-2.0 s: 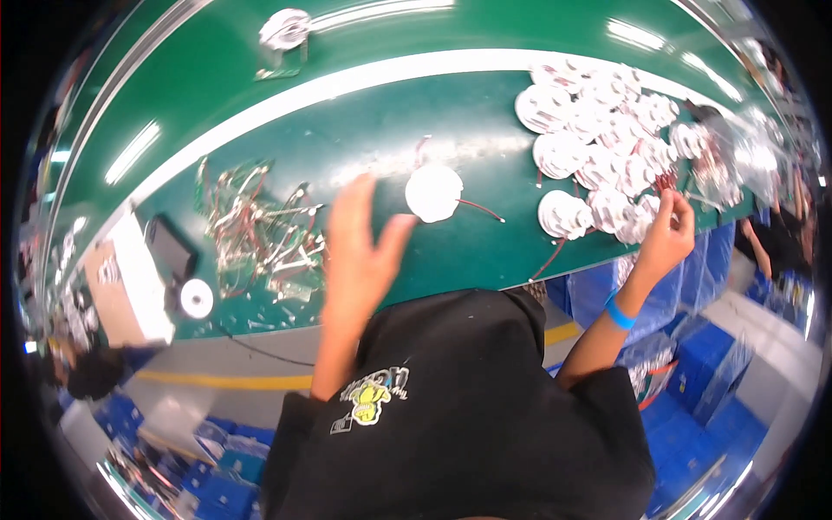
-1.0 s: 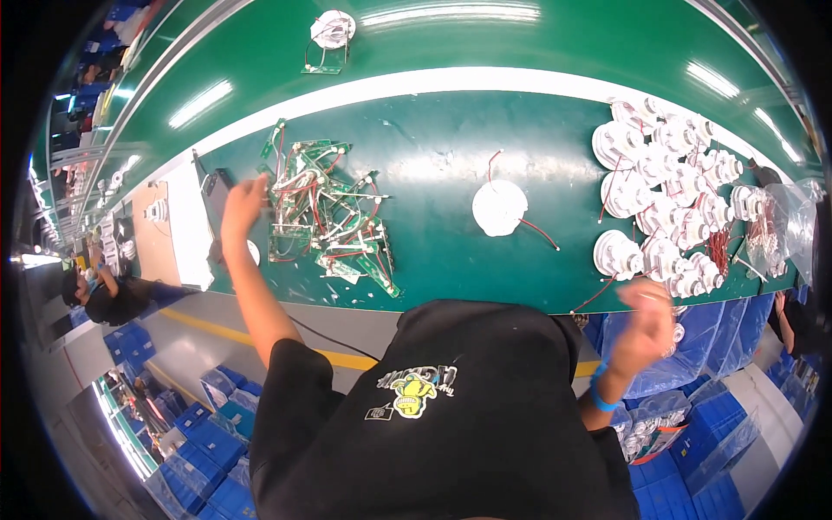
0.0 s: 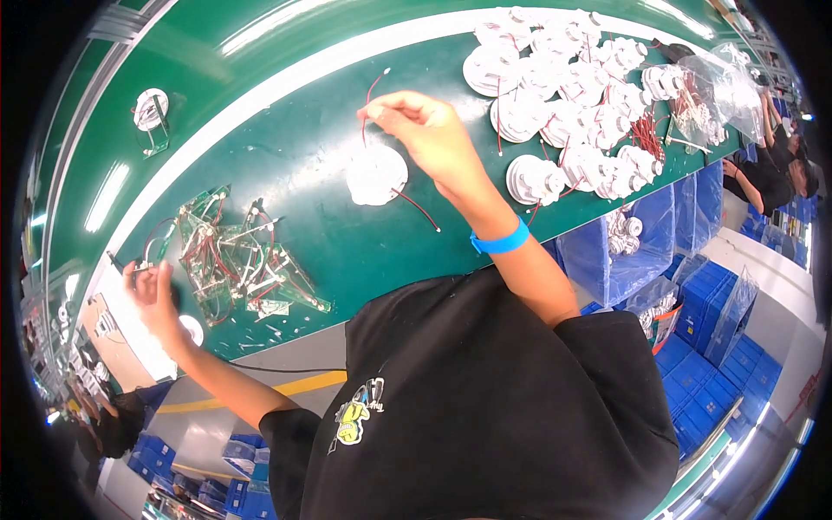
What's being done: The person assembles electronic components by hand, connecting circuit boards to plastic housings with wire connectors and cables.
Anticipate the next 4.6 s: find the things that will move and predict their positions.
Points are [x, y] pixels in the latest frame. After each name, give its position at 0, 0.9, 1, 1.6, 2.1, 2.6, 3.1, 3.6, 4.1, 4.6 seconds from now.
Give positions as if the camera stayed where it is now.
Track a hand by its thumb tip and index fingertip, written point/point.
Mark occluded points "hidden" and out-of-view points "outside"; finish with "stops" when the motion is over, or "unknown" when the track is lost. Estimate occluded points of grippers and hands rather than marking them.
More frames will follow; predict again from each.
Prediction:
green circuit boards with wires: [153, 247] [269, 259] [298, 251] [352, 256] [353, 260] [345, 261] [323, 262] [342, 251] [366, 251] [366, 254]
left hand: [158, 267]/[138, 258] [209, 273]/[226, 223] [245, 258]/[270, 214] [325, 226]/[326, 196] [329, 230]/[333, 202] [333, 241]/[344, 219] [296, 226]/[318, 199] [314, 223]/[340, 197] [350, 218]/[361, 187] [354, 219]/[361, 186]
right hand: [375, 113]/[366, 110] [372, 190]/[373, 178] [352, 210]/[352, 200] [367, 240]/[366, 216] [371, 236]/[372, 218] [358, 238]/[341, 216] [409, 223]/[423, 187] [460, 203]/[462, 187] [390, 222]/[391, 216] [393, 221]/[394, 216]

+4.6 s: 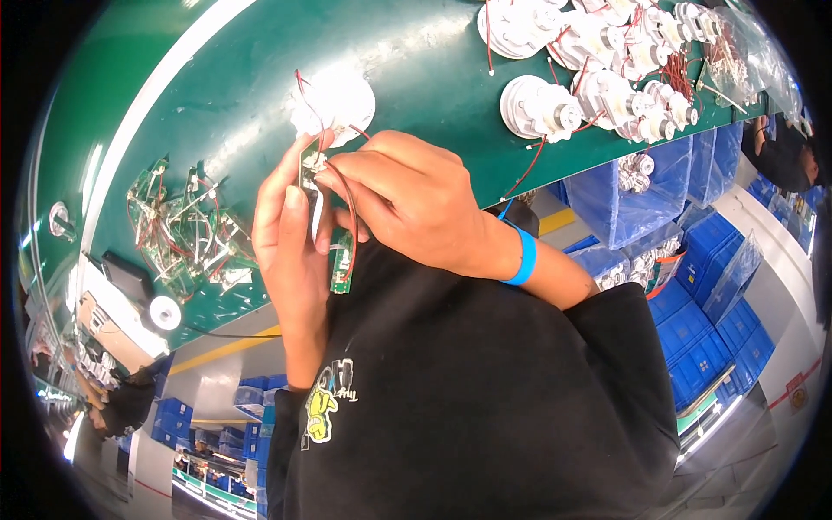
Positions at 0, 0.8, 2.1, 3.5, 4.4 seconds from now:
green circuit boards with wires: [321, 212] [325, 213] [295, 220] [86, 142] [86, 142]
white round plastic housing: [539, 108] [539, 108] [539, 108] [381, 147] [393, 150]
green circuit boards with wires: hidden hidden hidden [137, 202] [153, 214]
left hand: [286, 184]/[300, 134] [290, 185]/[302, 140] [246, 193]/[264, 146] [138, 241]/[133, 221] [148, 250]/[134, 259]
right hand: [342, 176]/[340, 172] [338, 182]/[332, 173] [359, 186]/[342, 132] [436, 160]/[430, 136] [349, 246]/[338, 240]

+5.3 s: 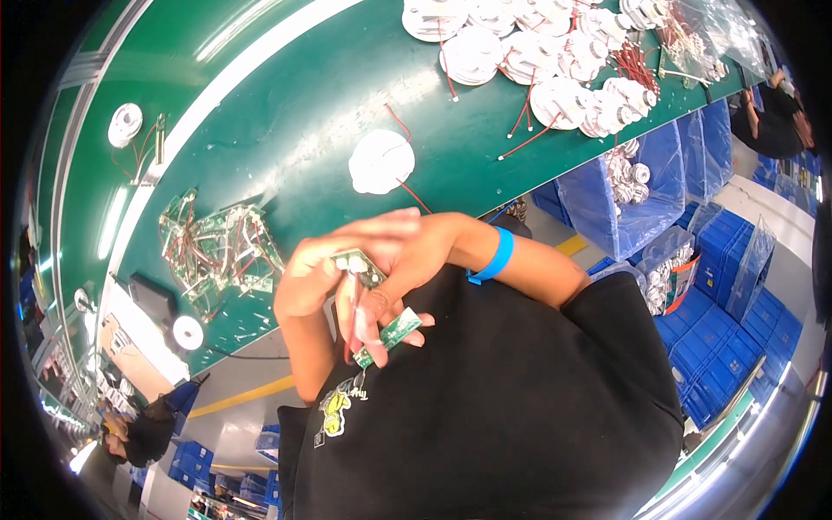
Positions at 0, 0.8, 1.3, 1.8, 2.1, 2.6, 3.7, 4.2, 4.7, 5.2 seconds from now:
green circuit boards with wires: [370, 302] [339, 258] [340, 219] [335, 218] [337, 217] [338, 255] [352, 246] [325, 231] [349, 233] [357, 238]
left hand: [324, 259]/[386, 244] [281, 274]/[310, 241] [294, 200]/[323, 171] [312, 204]/[332, 178] [317, 207]/[334, 179] [319, 233]/[339, 212] [335, 219]/[353, 201] [285, 205]/[314, 182] [312, 205]/[330, 170] [326, 212]/[346, 178]
right hand: [363, 324]/[358, 346] [376, 102]/[384, 85] [347, 164]/[349, 151] [345, 184]/[342, 176] [348, 192]/[342, 183] [355, 225]/[341, 209] [365, 213]/[353, 196] [452, 209]/[454, 179] [377, 215]/[383, 212] [371, 216]/[381, 216]

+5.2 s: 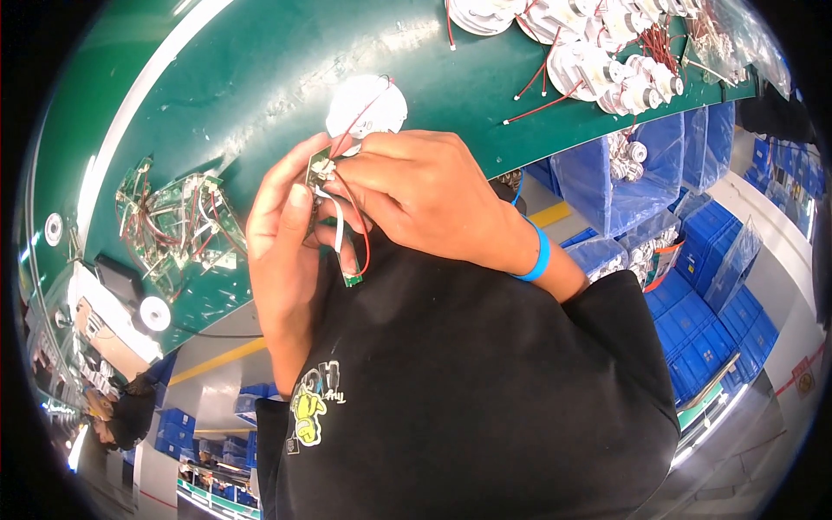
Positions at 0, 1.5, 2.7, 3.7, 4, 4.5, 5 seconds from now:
white round plastic housing: [365, 109] [365, 109] [365, 109] outside [100, 65] stops
green circuit boards with wires: [331, 214] [316, 205] [321, 209] hidden hidden hidden hidden
left hand: [294, 183]/[320, 139] [272, 174]/[287, 127] [295, 185]/[292, 144] unknown
right hand: [349, 186]/[362, 187] [335, 174]/[331, 157] [338, 178]/[337, 162] [598, 143]/[590, 139] [639, 134]/[628, 125] [681, 135]/[669, 120] [631, 111]/[632, 119]

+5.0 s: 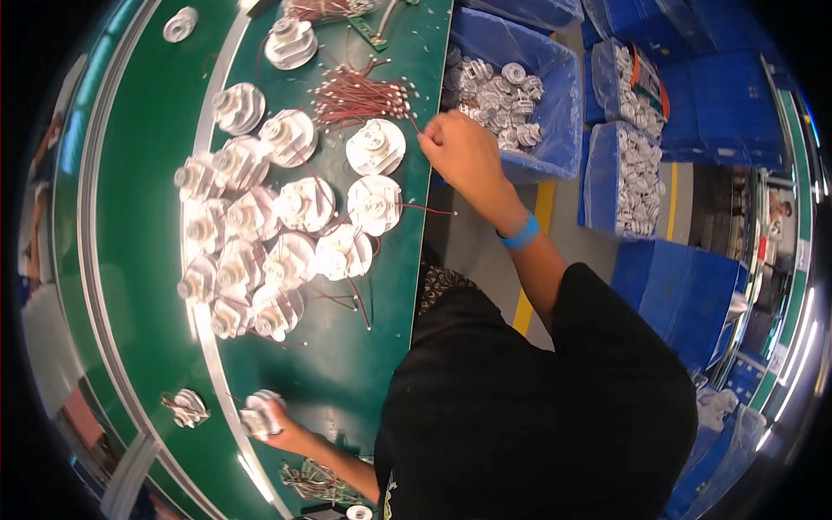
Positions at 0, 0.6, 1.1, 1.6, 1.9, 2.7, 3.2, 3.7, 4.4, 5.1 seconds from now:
white round plastic housing: [261, 415] [315, 403] [312, 406] [310, 411] [315, 410] [327, 415] [327, 412] [333, 399] stops
red wire with white connectors: [413, 122] [414, 96] [415, 62] [324, 374] [325, 374] [335, 399] [331, 397] [334, 391] stops
left hand: [265, 398]/[243, 409] [322, 390]/[288, 401] [319, 392]/[282, 414] [341, 404]/[285, 433] [337, 400]/[281, 425] [352, 398]/[292, 418] [351, 398]/[299, 407] [352, 386]/[307, 397] [338, 451]/[311, 451] [354, 403]/[302, 409]
right hand: [423, 137]/[435, 135] [412, 99]/[421, 89] [452, 79]/[442, 59] [348, 371]/[331, 368] [332, 373]/[324, 369] [332, 405]/[326, 400] [332, 406]/[319, 400] [334, 395]/[321, 389] [336, 381]/[327, 377] [341, 389]/[330, 388]

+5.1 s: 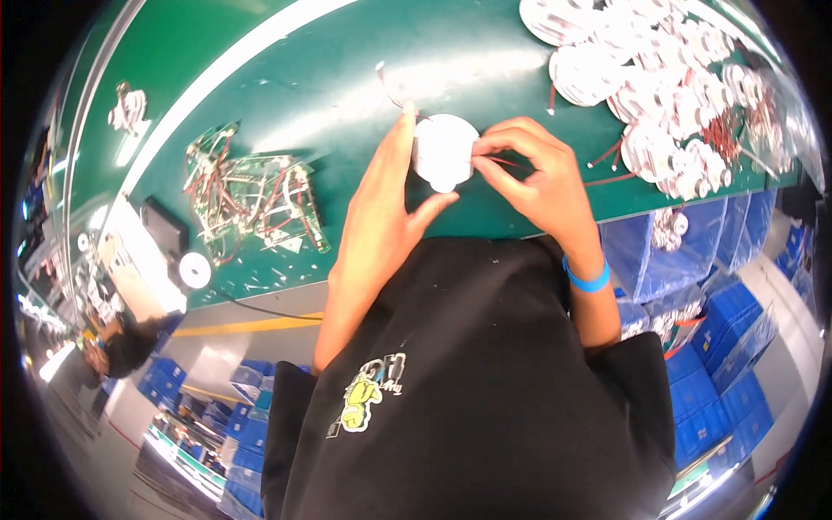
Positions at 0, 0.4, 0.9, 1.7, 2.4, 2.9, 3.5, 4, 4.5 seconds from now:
white round plastic housing: [445, 152] [452, 153] [439, 154] [485, 153] [466, 141] [454, 133] stops
green circuit boards with wires: hidden [261, 208] [245, 198] [383, 172] [396, 187] [406, 201] [424, 206] [427, 207] [424, 217]
left hand: [449, 187]/[420, 114] [263, 232]/[239, 209] [234, 237]/[214, 224] [358, 143]/[396, 107] [383, 156]/[404, 122] [379, 168]/[399, 126] [397, 168]/[421, 133] [399, 170]/[424, 135] [402, 192]/[428, 153]
right hand: [480, 166]/[481, 151] [416, 104]/[420, 61] [452, 51]/[428, 48] [423, 153]/[426, 137] [424, 157]/[430, 145] [442, 160]/[442, 140] [447, 175]/[446, 157] [443, 172]/[442, 154] [442, 177]/[444, 150]

